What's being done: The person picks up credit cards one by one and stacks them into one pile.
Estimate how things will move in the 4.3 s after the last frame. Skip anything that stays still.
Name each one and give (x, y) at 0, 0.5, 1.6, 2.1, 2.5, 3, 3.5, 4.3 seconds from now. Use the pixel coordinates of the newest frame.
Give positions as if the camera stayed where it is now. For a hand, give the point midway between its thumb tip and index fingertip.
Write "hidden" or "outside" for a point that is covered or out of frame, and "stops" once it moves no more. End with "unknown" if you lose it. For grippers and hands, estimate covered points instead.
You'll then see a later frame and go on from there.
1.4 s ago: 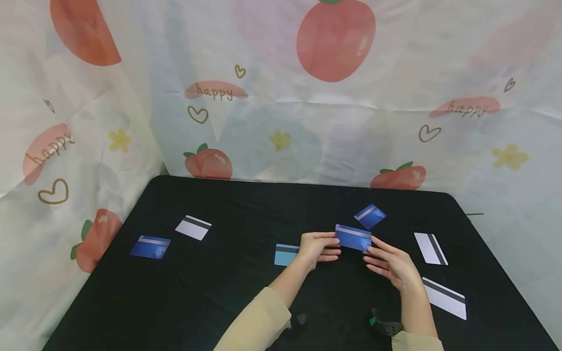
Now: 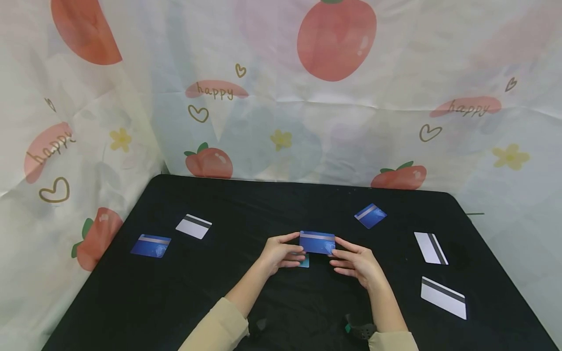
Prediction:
dark blue credit card: (317, 243) (304, 246) (293, 254) stops
left hand: (311, 240) (298, 244) (287, 248) (287, 249) (288, 249) (288, 250) (287, 250) (300, 243)
right hand: (344, 243) (331, 248) (319, 255) (319, 256) (319, 256) (320, 255) (321, 255) (348, 248)

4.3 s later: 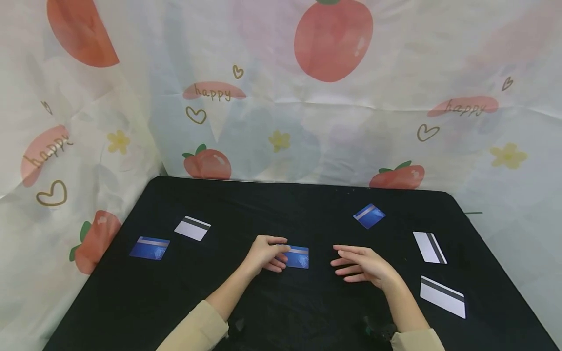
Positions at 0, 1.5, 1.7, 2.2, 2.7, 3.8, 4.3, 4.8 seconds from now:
left hand: (298, 243) (372, 251) (381, 256) (399, 265) (408, 270) (423, 276) (426, 279) (424, 283)
right hand: (347, 248) (444, 274) (454, 279) (478, 287) (491, 296) (484, 296) (481, 296) (479, 295)

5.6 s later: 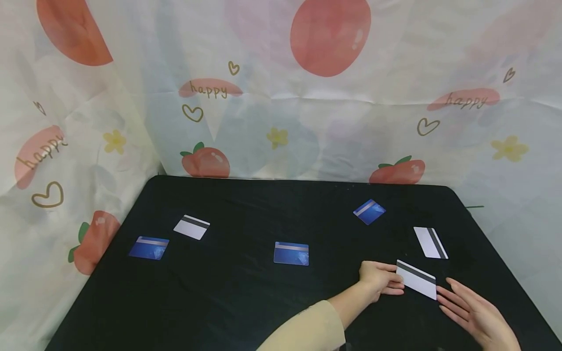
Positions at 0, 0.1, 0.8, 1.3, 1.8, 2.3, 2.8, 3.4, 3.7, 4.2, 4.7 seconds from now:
white card with black stripe: (416, 280) (413, 277) (393, 263) (374, 251) (351, 242) (333, 239) (318, 241) (302, 246) (297, 247) (293, 251) (292, 253)
left hand: (410, 273) (406, 271) (386, 257) (368, 247) (346, 238) (328, 236) (313, 238) (297, 244) (292, 246) (289, 249) (288, 249)
right hand: (456, 282) (451, 280) (423, 268) (401, 253) (378, 243) (361, 239) (344, 242) (328, 246) (324, 248) (320, 251) (318, 253)

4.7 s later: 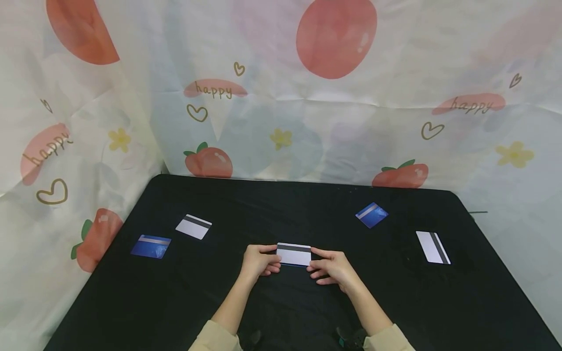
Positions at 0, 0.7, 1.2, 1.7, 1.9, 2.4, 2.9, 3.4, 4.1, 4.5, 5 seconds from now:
left hand: (289, 250) (288, 251) (288, 251) (288, 249) (287, 245) (296, 230) (315, 217) (334, 213) (352, 210) (356, 210) (357, 212)
right hand: (320, 255) (320, 255) (320, 255) (327, 252) (336, 248) (365, 229) (393, 218) (405, 213) (407, 207) (407, 202) (403, 203)

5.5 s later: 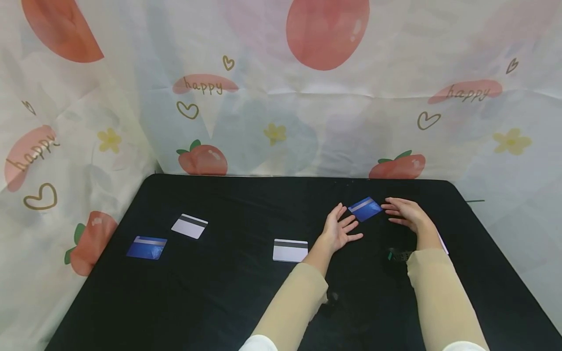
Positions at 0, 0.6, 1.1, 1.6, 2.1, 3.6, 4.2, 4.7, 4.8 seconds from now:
dark blue credit card: (364, 209) (362, 209) (362, 211) (357, 212) (352, 215) (343, 212) (330, 217) (320, 221) (316, 222)
left hand: (354, 205) (352, 206) (355, 209) (354, 212) (350, 214) (339, 211) (327, 215) (315, 218) (313, 219)
right hand: (397, 198) (395, 200) (394, 201) (389, 204) (384, 208) (369, 210) (359, 216) (347, 221) (344, 222)

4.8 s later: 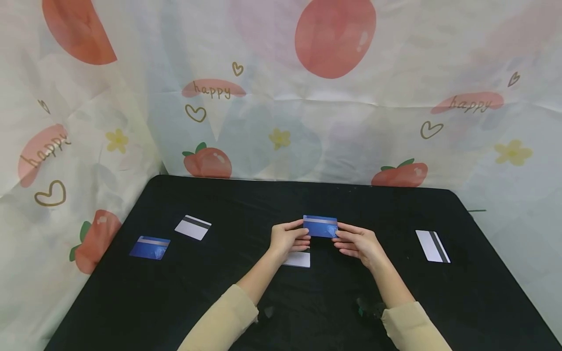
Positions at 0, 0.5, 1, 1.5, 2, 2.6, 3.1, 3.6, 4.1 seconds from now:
dark blue credit card: (320, 226) (309, 231) (299, 240) (295, 249) (293, 253) stops
left hand: (316, 223) (304, 229) (294, 238) (290, 245) stops
right hand: (347, 227) (336, 232) (325, 241) (320, 249) (318, 252) (318, 253) (318, 254) (318, 254) (324, 252)

